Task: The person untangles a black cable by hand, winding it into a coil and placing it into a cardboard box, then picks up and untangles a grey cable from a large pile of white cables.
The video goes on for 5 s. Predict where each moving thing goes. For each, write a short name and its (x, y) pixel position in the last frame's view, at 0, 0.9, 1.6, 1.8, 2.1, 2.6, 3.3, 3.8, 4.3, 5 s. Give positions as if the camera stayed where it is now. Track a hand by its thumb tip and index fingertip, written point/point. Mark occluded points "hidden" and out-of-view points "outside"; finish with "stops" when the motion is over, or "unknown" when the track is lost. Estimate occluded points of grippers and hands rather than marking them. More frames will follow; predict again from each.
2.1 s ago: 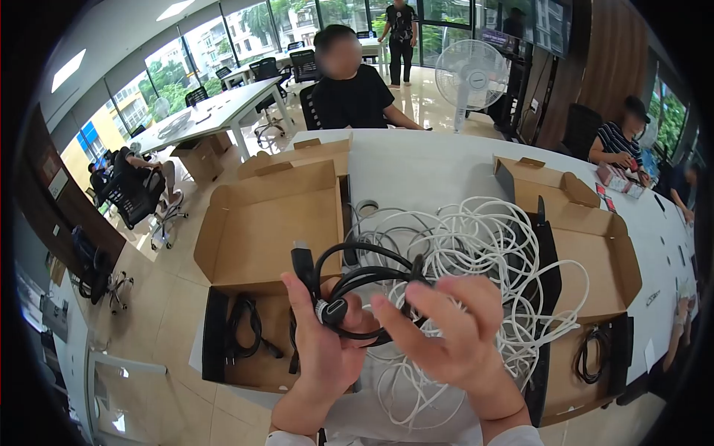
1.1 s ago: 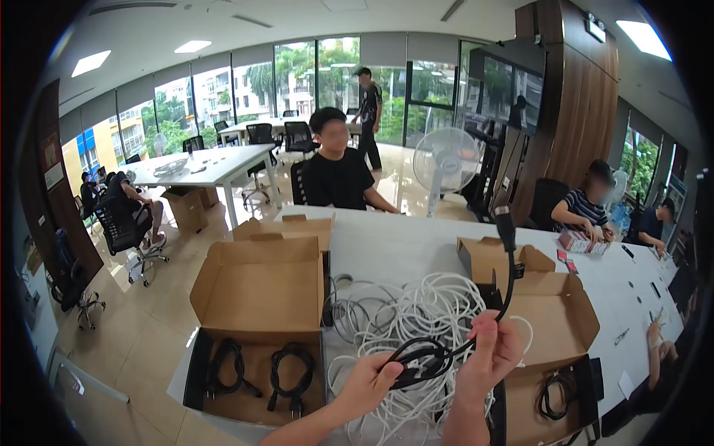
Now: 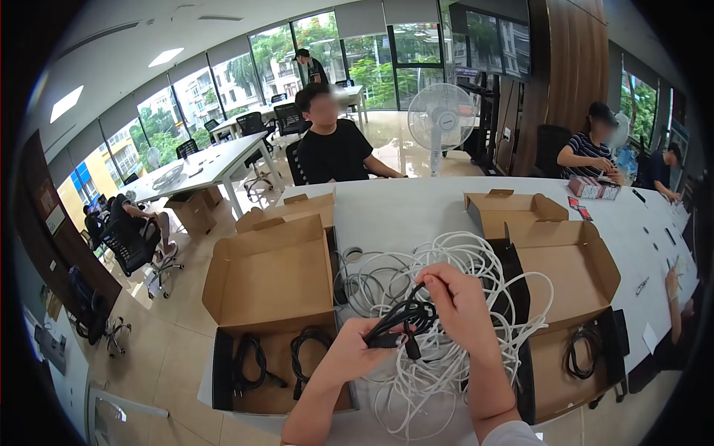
black cable: (404, 321) (396, 316) (349, 304) (347, 302) (359, 306) (393, 310) (396, 340) (394, 343) (384, 353) (387, 346)
left hand: (405, 343)/(411, 329) (364, 318)/(382, 304) (311, 296)/(327, 295) (320, 291)/(327, 305) (324, 305)/(336, 307) (385, 313)/(382, 290) (397, 339)/(408, 329) (379, 359)/(384, 333) (380, 344)/(390, 331) (384, 342)/(386, 328)
right hand: (432, 280)/(425, 282) (413, 275)/(404, 312) (381, 344)/(386, 325) (377, 346)/(385, 318) (382, 349)/(384, 331) (397, 349)/(396, 336) (395, 334)/(397, 303) (371, 360)/(386, 324) (380, 364)/(383, 339) (400, 350)/(398, 328)

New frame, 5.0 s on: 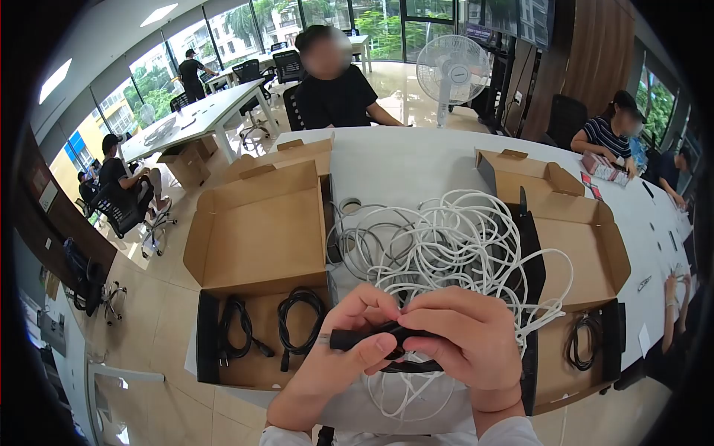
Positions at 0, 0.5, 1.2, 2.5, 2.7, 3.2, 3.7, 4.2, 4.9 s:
black cable: (393, 341) (399, 344) (395, 359) (385, 330) (369, 310) (366, 303) (372, 305) (398, 304) (395, 319)
left hand: (390, 337)/(391, 314) (382, 318)/(384, 304) (391, 342)/(383, 324) (333, 303)/(345, 300) (317, 289)/(325, 289) (323, 284)/(328, 283) (340, 288)/(338, 284) (370, 299)/(368, 295) (381, 302)/(372, 283)
right hand: (408, 345)/(410, 320) (413, 331)/(408, 314) (404, 347)/(403, 326) (497, 328)/(543, 267) (498, 328)/(532, 264) (450, 246)/(465, 219) (532, 337)/(600, 257) (468, 257)/(483, 206) (400, 333)/(400, 293)

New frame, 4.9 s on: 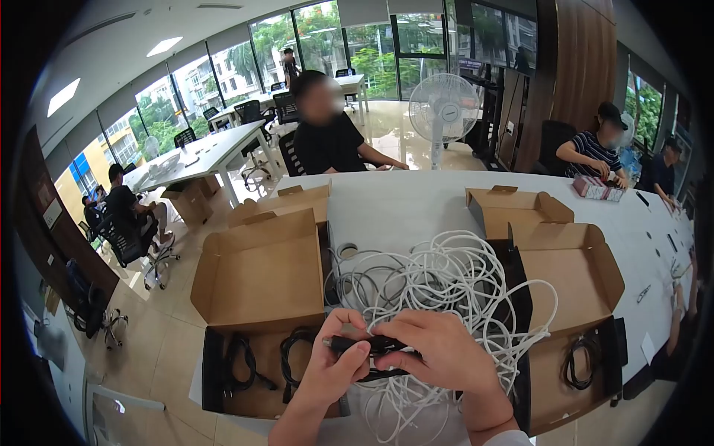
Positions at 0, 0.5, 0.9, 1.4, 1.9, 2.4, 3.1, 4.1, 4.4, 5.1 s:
black cable: (377, 352) (396, 380) (489, 404) (649, 341) (566, 362) (551, 368) (537, 380) stops
grey cable: hidden hidden hidden hidden hidden hidden hidden (485, 297) (487, 289) (469, 276)
left hand: (367, 339)/(360, 323) (373, 360)/(362, 318) (438, 402)/(436, 352) (424, 365)/(424, 340) (407, 356)/(418, 352) (371, 385)/(390, 377) (362, 426)/(365, 410) (392, 411)/(394, 403) (390, 414)/(394, 405) (381, 401)/(382, 391)
right hand: (384, 365)/(382, 332) (397, 384)/(396, 361) (513, 388)/(512, 376) (650, 371)/(646, 361) (557, 386)/(564, 376) (545, 402)/(549, 389) (516, 415)/(516, 384) (500, 260)/(504, 264) (478, 265)/(494, 281) (462, 252)/(456, 239)

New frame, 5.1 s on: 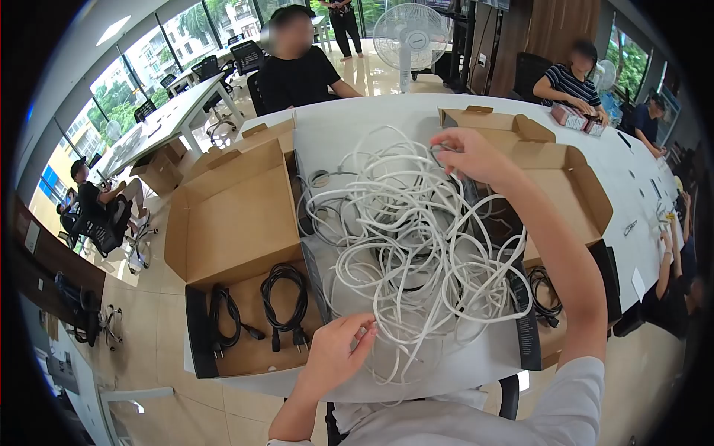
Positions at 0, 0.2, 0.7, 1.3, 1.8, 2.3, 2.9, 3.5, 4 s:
grey cable: (452, 184) (468, 180) (463, 160) (380, 72) (423, 147) stops
left hand: (372, 333)/(372, 321) (372, 332)/(371, 319) (369, 328)/(370, 315) (364, 328)/(364, 312) (359, 331)/(361, 315) (362, 324)/(361, 311) (359, 321)/(358, 310) (361, 321)/(360, 308) (364, 325)/(364, 309)
right hand: (441, 158)/(434, 146) (472, 154)/(467, 141) (453, 116)/(444, 111) outside (454, 136)/(434, 111) (372, 158)/(367, 122) (377, 170)/(373, 146) (415, 184)/(426, 156) (426, 170)/(439, 142)

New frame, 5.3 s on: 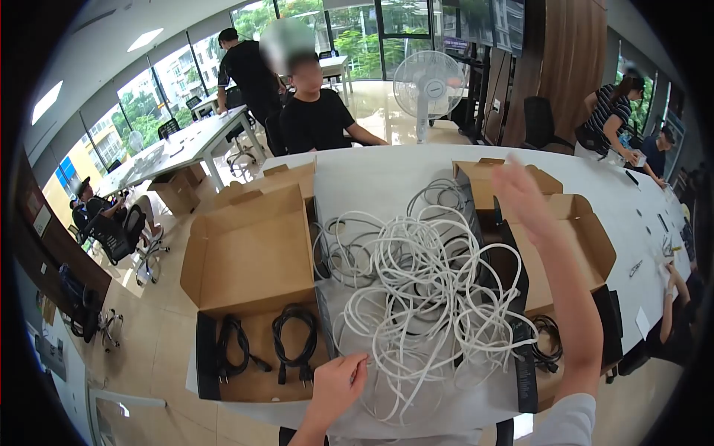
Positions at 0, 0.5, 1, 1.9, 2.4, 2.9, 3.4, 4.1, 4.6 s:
left hand: (363, 363)/(365, 357) (366, 362)/(367, 354) (364, 363)/(366, 353) (362, 366)/(363, 356) (363, 365)/(364, 355) (360, 365)/(361, 357) (359, 366)/(360, 357) (370, 363)/(371, 355) (491, 322)/(497, 311)
right hand: (498, 182)/(509, 158) (517, 203)/(525, 146) (485, 236)/(489, 192) (497, 202)/(495, 193) (493, 182)/(514, 128) (433, 183)/(428, 181) (386, 230)/(392, 210) (535, 196)/(527, 191) (483, 235)/(476, 222)

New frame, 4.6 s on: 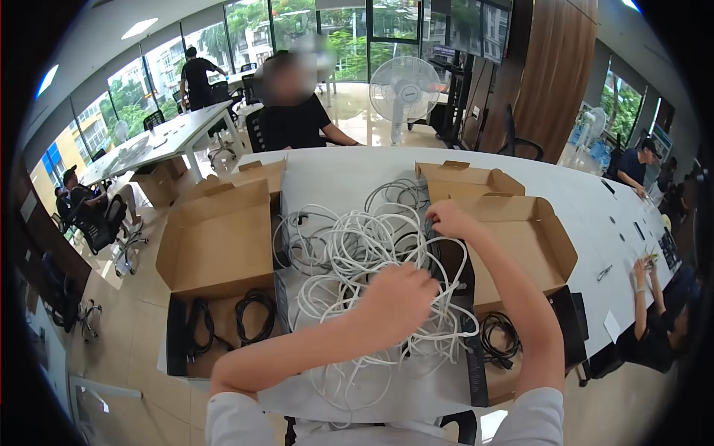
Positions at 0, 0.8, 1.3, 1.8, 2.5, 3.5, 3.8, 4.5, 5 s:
black cable: (431, 232) (415, 207) (469, 105) (402, 165) (357, 216) (403, 229) (395, 245) (329, 217) (277, 271)
pile of tangled white cables: (377, 284) (366, 289) (355, 298) stops
left hand: (422, 306)/(428, 296) (414, 306)/(394, 285) (408, 309)/(380, 291) (352, 223)/(363, 215) (236, 234)/(254, 234) (335, 294)/(321, 255) (285, 272)/(287, 258) (161, 240)/(160, 212) (125, 287)/(119, 260)
right hand: (433, 231)/(428, 218) (432, 202)/(433, 205) (519, 57)/(512, 64) (428, 104)/(403, 116) (433, 177)/(414, 181) (489, 184)/(470, 186) (555, 177)/(542, 172) (521, 161)/(503, 157) (452, 184)/(439, 190)

